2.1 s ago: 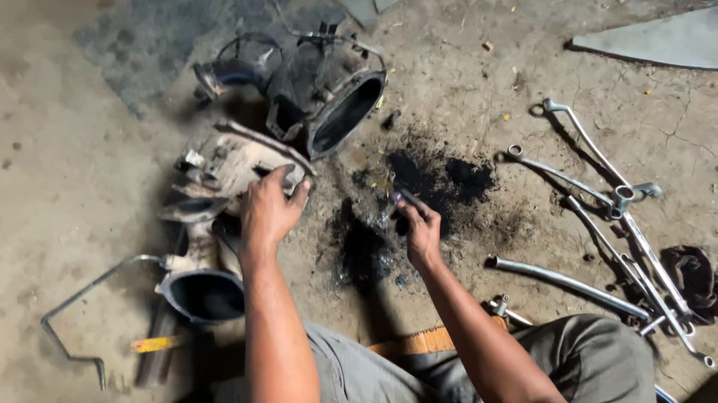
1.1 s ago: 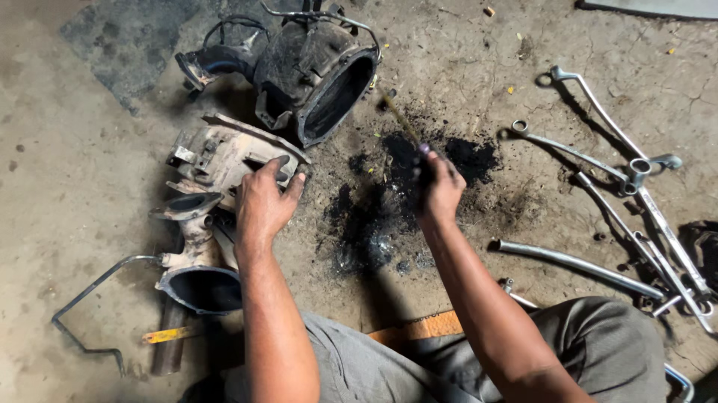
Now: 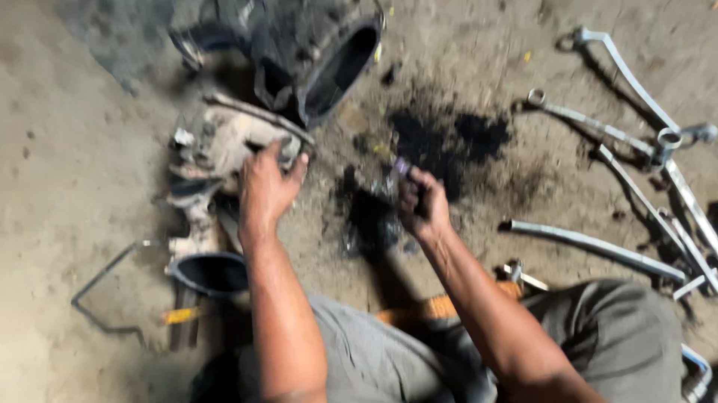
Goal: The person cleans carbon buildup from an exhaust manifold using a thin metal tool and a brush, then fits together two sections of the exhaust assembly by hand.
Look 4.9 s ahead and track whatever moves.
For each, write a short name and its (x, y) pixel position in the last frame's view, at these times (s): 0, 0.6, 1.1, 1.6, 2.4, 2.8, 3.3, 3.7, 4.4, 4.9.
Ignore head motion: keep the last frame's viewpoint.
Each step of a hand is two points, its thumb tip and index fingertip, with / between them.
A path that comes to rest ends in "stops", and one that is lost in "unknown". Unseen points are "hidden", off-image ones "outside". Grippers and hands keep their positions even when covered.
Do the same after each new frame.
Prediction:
long yellow-shafted screwdriver with purple handle: (384, 153) (374, 160) (377, 158) (398, 141) (373, 160) (379, 152) (381, 155) (379, 160) (392, 159) (390, 167)
right hand: (415, 171)/(419, 181) (409, 177)/(406, 178) (415, 175)/(415, 179) (430, 163)/(421, 163) (403, 186)/(399, 172) (408, 177)/(398, 159) (406, 186)/(401, 176) (405, 184)/(397, 171) (412, 181)/(412, 171) (411, 191)/(409, 175)

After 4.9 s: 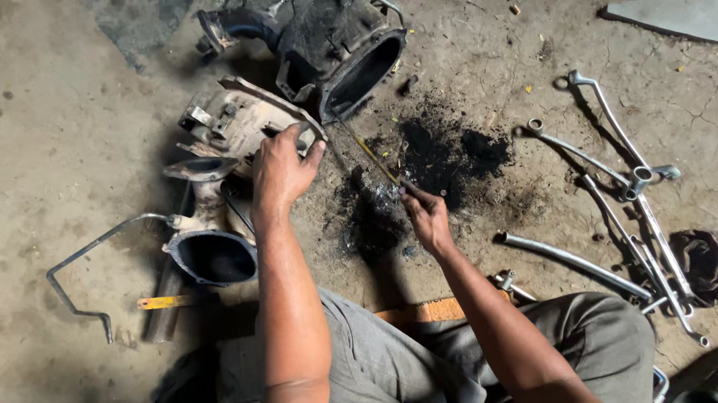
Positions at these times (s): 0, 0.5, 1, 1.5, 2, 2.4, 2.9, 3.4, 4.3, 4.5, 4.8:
long yellow-shafted screwdriver with purple handle: (387, 172) (394, 162) (393, 159) (444, 122) (422, 135) (411, 140) (416, 137) (415, 150) (417, 139) (421, 126) (402, 135)
right hand: (406, 197)/(403, 182) (411, 188)/(412, 177) (408, 181)/(404, 173) (456, 148)/(453, 127) (449, 152)/(442, 136) (438, 158)/(431, 146) (435, 168)/(430, 152) (433, 175)/(426, 160) (432, 166)/(427, 156) (437, 159)/(431, 151) (428, 160)/(422, 146)

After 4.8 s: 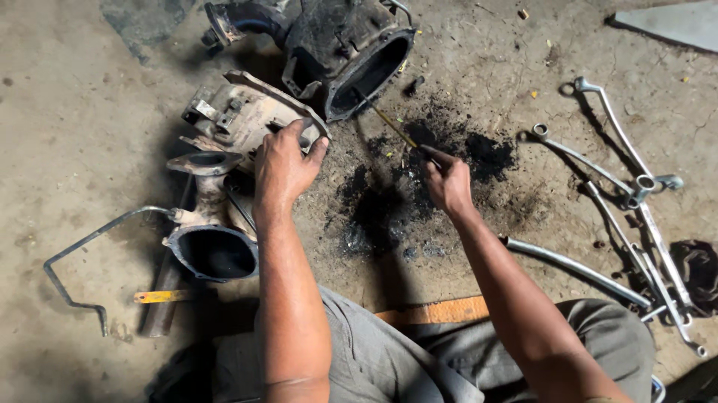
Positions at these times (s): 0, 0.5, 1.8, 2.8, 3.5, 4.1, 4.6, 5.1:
long yellow-shafted screwdriver with purple handle: (404, 137) (416, 134) (417, 125) (410, 140) (411, 159) (433, 134) (420, 126) (440, 120)
right hand: (429, 162)/(424, 148) (429, 162)/(426, 133) (439, 163)/(433, 141) (431, 171)/(424, 153) (423, 185)/(418, 166) (447, 159)/(447, 139) (433, 151)/(428, 135) (470, 144)/(458, 141)

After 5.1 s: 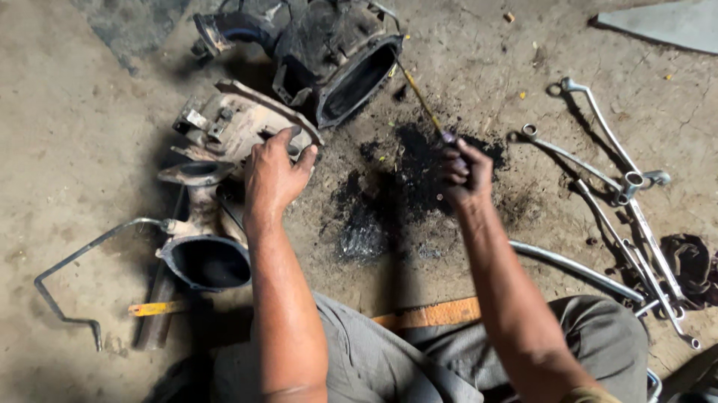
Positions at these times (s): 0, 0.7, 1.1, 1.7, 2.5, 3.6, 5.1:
long yellow-shafted screwdriver with purple handle: (433, 119) (426, 137) (451, 119) (415, 130) (389, 147) (380, 163) (380, 156)
right hand: (464, 141)/(452, 139) (458, 163)/(451, 161) (471, 145)/(460, 138) (424, 148)/(417, 140) (402, 166)/(394, 165) (395, 183)/(387, 175) (401, 181)/(392, 174)

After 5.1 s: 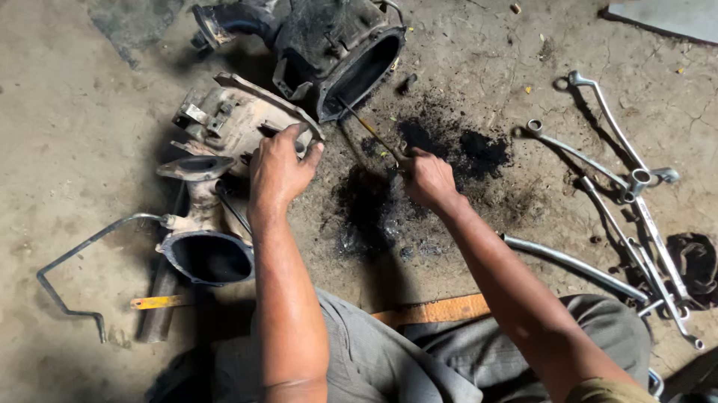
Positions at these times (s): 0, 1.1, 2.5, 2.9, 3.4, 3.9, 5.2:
long yellow-shafted screwdriver with purple handle: (387, 148) (393, 148) (520, 199) (516, 168) (543, 152) hidden hidden
rusty beige exhaust housing with flanged pipe and bent tube: (221, 153) (221, 155) (193, 154) (181, 192) (200, 200) stops
left hand: (321, 146)/(304, 129) (324, 144)/(302, 124) (315, 139)/(299, 120) (218, 195)/(193, 173) (206, 364)/(192, 360) (151, 373)/(130, 373) unknown
right hand: (407, 173)/(398, 165) (408, 176)/(411, 174) (512, 205)/(520, 193) (518, 192)/(528, 181) (541, 186)/(548, 195) (677, 219)/(644, 203) (506, 153)/(505, 134)

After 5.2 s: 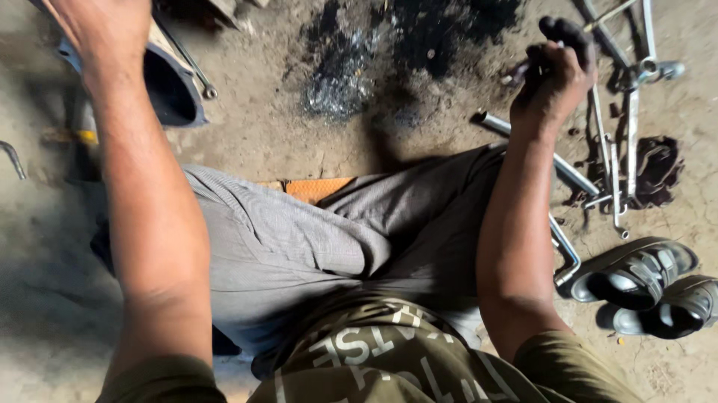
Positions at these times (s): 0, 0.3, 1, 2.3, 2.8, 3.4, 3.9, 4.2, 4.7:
right hand: (557, 51)/(563, 25) (562, 52)/(563, 34) (630, 59)/(626, 50) outside outside outside outside (448, 2)/outside (446, 4)/(438, 1)

